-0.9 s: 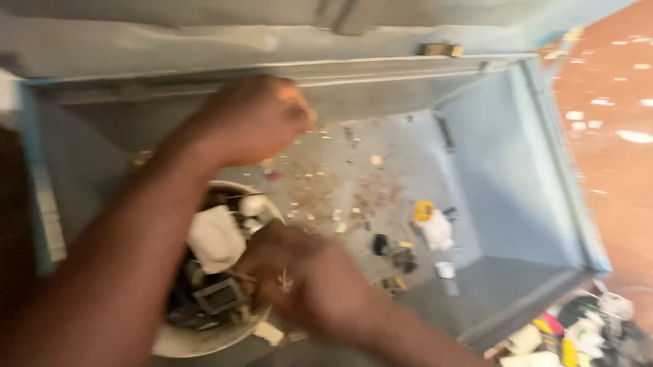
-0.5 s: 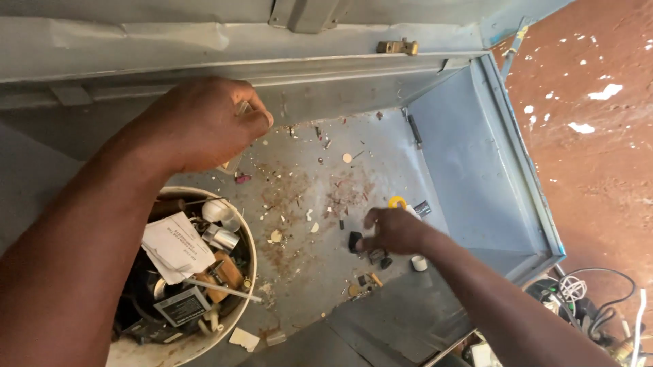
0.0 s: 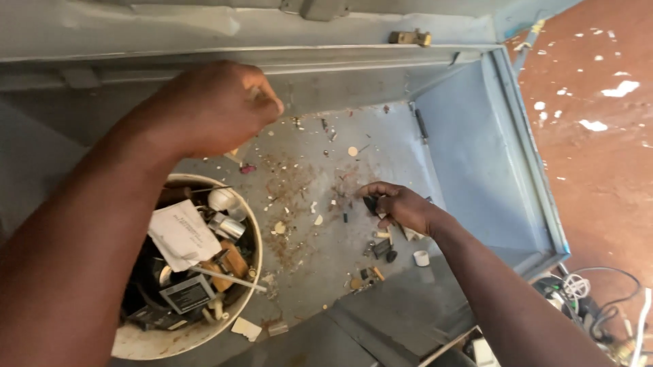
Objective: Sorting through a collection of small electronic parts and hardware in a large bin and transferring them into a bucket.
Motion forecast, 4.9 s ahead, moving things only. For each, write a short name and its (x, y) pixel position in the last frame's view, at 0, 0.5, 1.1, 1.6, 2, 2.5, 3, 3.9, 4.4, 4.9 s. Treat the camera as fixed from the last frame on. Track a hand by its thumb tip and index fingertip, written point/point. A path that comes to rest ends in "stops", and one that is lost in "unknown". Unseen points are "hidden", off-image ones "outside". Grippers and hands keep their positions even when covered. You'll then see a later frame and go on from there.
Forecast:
black plastic cap: (373, 204) (358, 211) (335, 220) (277, 264) (224, 305) stops
left hand: (275, 107)/(276, 118) (282, 105)/(279, 113) (277, 108)/(275, 116) (265, 107)/(273, 121) (264, 109)/(266, 126) (267, 106)/(269, 119) (263, 109)/(270, 122) (265, 109)/(272, 121) (266, 109)/(262, 121) (270, 105)/(275, 120)
right hand: (379, 209)/(358, 198) (360, 249)/(377, 225) (314, 246)/(336, 231) (199, 312)/(197, 280) (338, 268)/(369, 268) (359, 292)/(375, 295) (359, 293)/(375, 288) (367, 286)/(374, 287) (371, 285)/(375, 286) (363, 282)/(374, 282)

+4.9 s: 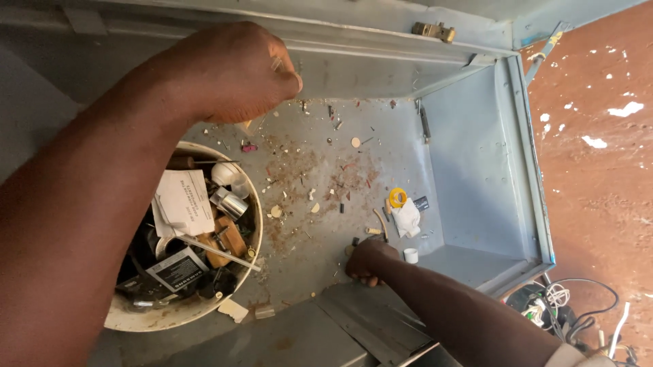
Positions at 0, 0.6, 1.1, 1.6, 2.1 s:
crumpled white paper: (406, 218) (406, 218) (405, 224) (422, 203) (451, 203)
left hand: (290, 80)/(291, 97) (288, 83)/(260, 104) (298, 81)/(295, 95) (297, 83)/(297, 97) (298, 86)/(291, 102)
right hand: (353, 274)/(363, 275) (245, 284)/(275, 290) (394, 221)/(417, 220) (412, 200)/(425, 192) (437, 202)/(438, 193)

